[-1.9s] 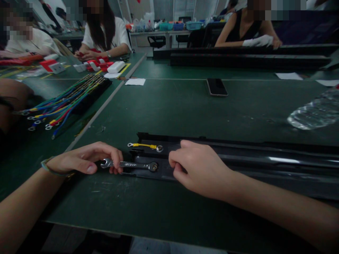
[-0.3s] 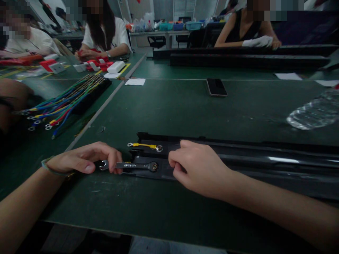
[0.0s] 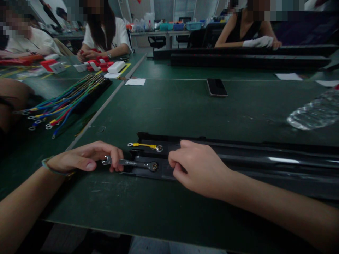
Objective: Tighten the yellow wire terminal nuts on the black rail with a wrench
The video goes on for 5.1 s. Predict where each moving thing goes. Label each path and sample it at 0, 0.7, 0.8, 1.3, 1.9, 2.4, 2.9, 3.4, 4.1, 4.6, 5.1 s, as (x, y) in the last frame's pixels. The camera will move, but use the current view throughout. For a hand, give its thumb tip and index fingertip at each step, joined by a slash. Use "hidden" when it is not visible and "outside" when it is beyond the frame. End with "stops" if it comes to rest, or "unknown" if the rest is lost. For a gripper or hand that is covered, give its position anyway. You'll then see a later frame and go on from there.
left hand: (98, 168)/(116, 168) (100, 162)/(127, 152) (100, 163)/(126, 153) (95, 169)/(116, 167) (96, 167)/(119, 165) (97, 164)/(123, 159) (95, 167)/(120, 163) (95, 167)/(121, 163) (98, 164)/(126, 156) (98, 165)/(125, 158) (97, 167)/(122, 163)

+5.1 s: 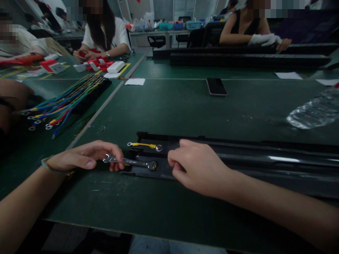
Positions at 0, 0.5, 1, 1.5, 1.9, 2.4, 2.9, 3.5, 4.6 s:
left hand: (97, 167)/(122, 162) (98, 165)/(121, 161) (101, 161)/(127, 152) (101, 162)/(123, 158) (96, 169)/(118, 167) (98, 164)/(123, 158) (100, 160)/(129, 145) (94, 168)/(118, 165) (97, 168)/(120, 164)

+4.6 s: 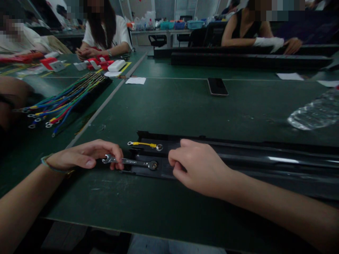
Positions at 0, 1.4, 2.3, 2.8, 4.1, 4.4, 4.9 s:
left hand: (97, 166)/(120, 163) (99, 166)/(122, 163) (102, 167)/(121, 163) (102, 167)/(121, 163) (106, 166)/(122, 164) stops

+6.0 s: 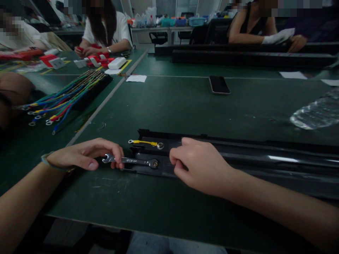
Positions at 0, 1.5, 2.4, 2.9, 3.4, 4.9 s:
silver combination wrench: (131, 161) (130, 162) (134, 155) (129, 162) (135, 154) (134, 153)
left hand: (100, 167)/(119, 165) (99, 170)/(117, 164) (107, 157)/(126, 146) (102, 167)/(118, 163) (111, 145)/(124, 142) (110, 145)/(123, 140)

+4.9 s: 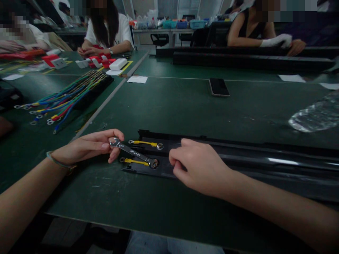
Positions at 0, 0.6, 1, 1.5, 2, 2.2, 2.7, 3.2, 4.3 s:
silver combination wrench: (134, 153) (132, 156) (128, 164) (130, 158) (133, 155) (129, 160) (127, 165) (131, 157) (127, 166)
left hand: (111, 145)/(123, 140) (107, 152)/(116, 146) (98, 170)/(108, 159) (104, 157)/(113, 151) (107, 152)/(115, 147) (102, 160)/(112, 152) (97, 173)/(106, 162) (106, 155)/(114, 149) (97, 177)/(105, 164)

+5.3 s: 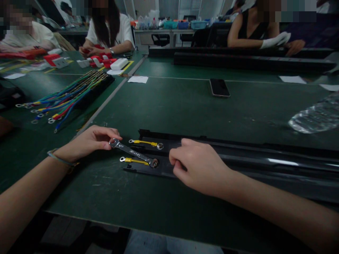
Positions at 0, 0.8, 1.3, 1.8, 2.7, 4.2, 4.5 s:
silver combination wrench: (134, 153) (128, 162) (134, 154) (130, 160) (133, 155) (131, 157) (134, 153)
left hand: (112, 147)/(117, 142) (101, 168)/(109, 158) (111, 148)/(117, 143) (104, 161)/(111, 152) (110, 151)/(115, 146) (109, 154)/(113, 149) (112, 146)/(119, 141)

